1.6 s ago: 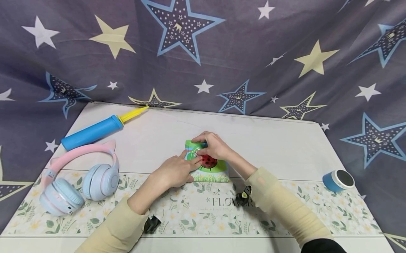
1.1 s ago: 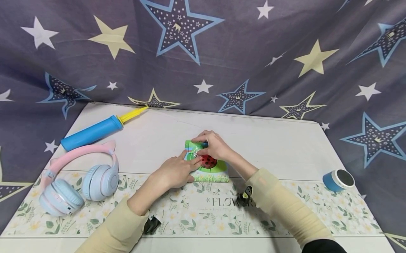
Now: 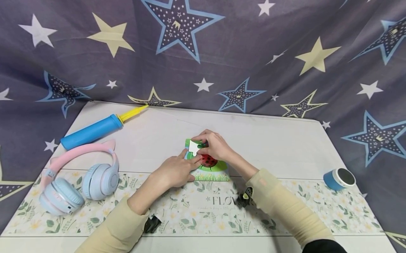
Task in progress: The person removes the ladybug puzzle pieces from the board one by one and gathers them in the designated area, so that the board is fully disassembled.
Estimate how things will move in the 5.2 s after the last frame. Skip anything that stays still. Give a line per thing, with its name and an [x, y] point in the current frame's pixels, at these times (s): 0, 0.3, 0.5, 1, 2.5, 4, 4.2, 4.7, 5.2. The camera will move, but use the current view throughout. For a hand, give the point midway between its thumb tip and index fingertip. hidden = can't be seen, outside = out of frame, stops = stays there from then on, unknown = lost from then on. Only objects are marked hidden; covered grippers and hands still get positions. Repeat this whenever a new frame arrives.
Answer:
green puzzle piece with ladybug's eye: [193, 147] [194, 146] [194, 146] [198, 144] [236, 141] hidden hidden hidden hidden
right hand: [190, 145] [190, 145] [191, 145] [196, 142] [235, 141] [203, 145] [200, 148] stops

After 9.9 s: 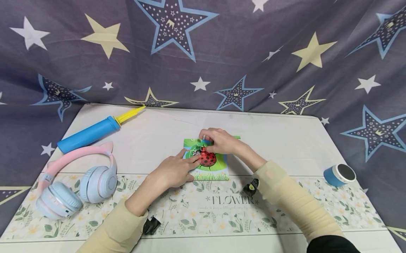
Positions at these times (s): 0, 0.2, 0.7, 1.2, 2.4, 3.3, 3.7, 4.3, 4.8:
blue, green and red puzzle piece: [204, 143] [204, 143] [204, 143] [204, 143] [209, 139] [243, 135] [256, 139] [253, 141] [251, 140]
right hand: [200, 145] [199, 145] [197, 144] [198, 145] [201, 138] [238, 138] [251, 140] stops

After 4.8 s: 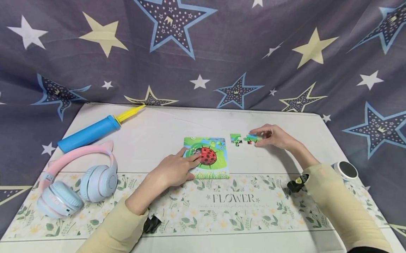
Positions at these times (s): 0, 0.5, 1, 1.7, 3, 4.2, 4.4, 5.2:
blue and green corner puzzle piece: [218, 145] [218, 145] [218, 145] [217, 145] [217, 144] [218, 143] [219, 142] [250, 138]
right hand: [249, 138] [231, 135] [211, 147] [211, 149] [210, 149] [211, 146] [213, 143] [247, 136]

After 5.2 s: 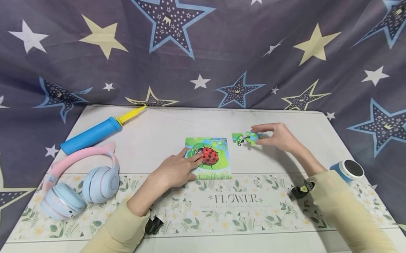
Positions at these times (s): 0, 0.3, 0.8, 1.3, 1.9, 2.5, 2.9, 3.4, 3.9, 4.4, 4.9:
blue and green corner puzzle piece: [252, 137] [268, 137] [270, 139] stops
right hand: [249, 136] [264, 135] [267, 137] [268, 136] [246, 130] [216, 146] [213, 156] stops

